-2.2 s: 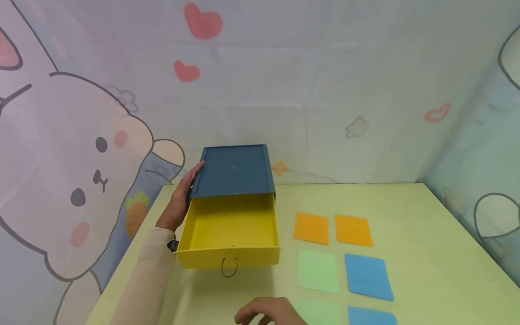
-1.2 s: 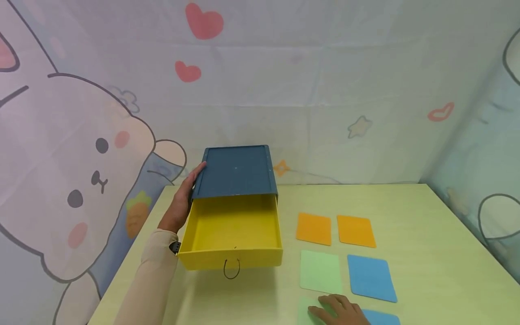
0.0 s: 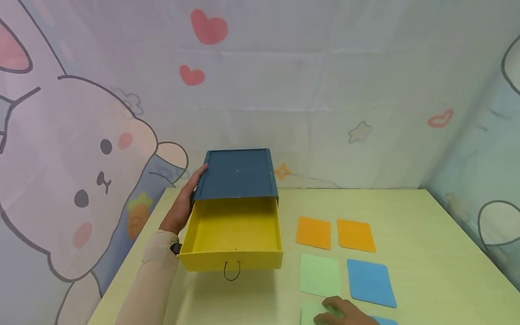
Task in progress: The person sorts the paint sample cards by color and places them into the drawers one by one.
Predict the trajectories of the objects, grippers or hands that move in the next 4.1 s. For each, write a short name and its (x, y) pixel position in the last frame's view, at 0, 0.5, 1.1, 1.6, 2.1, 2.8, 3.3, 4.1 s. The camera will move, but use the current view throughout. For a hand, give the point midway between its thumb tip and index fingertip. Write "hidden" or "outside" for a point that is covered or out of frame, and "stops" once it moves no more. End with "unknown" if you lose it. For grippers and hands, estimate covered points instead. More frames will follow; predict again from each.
light green sample card: hidden (334, 297) (333, 263) (308, 246) (280, 224) (247, 221) (239, 227) (241, 230)

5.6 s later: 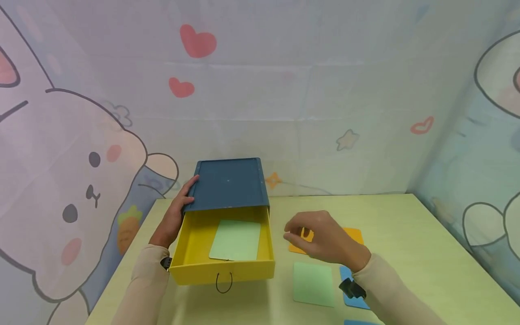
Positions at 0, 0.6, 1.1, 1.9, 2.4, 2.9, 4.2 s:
light green sample card: (314, 283) (314, 283) (310, 280) (312, 272) (317, 255) (316, 238) (264, 228)
right hand: (281, 233) (305, 277) (310, 282) (314, 274) (317, 258) (318, 243) (270, 235)

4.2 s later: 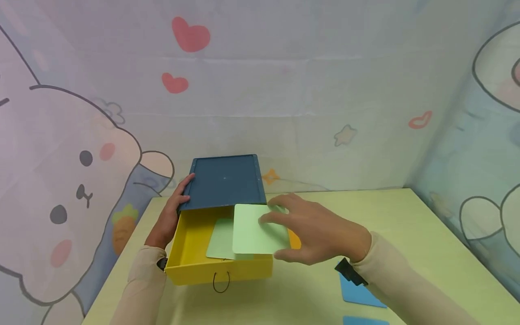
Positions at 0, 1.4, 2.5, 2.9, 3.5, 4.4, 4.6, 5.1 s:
light green sample card: (261, 229) (228, 239) stops
right hand: (268, 234) (233, 238) (228, 235) (228, 234) (226, 296) (218, 278) (219, 275) (219, 265)

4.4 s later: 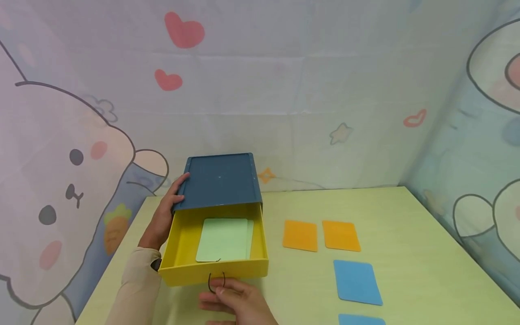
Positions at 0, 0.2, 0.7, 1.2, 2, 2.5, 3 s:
yellow top drawer with loop handle: (214, 269) (214, 268) (215, 259) (217, 239) (219, 218) stops
right hand: (213, 279) (214, 276) (214, 265) (217, 244) (219, 221) (227, 230) (220, 243)

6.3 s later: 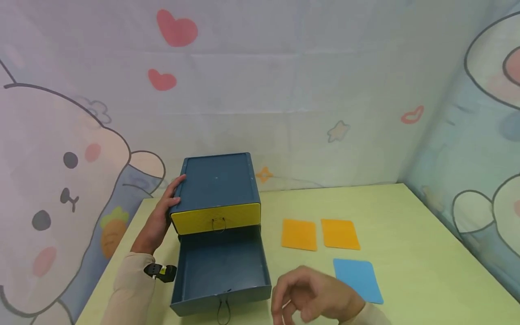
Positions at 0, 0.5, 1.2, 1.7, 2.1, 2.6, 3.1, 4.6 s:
orange sample card: (299, 235) (299, 235) (298, 235) (297, 238) (295, 234) (295, 238) (268, 251) (228, 267)
right hand: (277, 296) (290, 219) (295, 229) (296, 239) (294, 236) (292, 240) (270, 254) (234, 265)

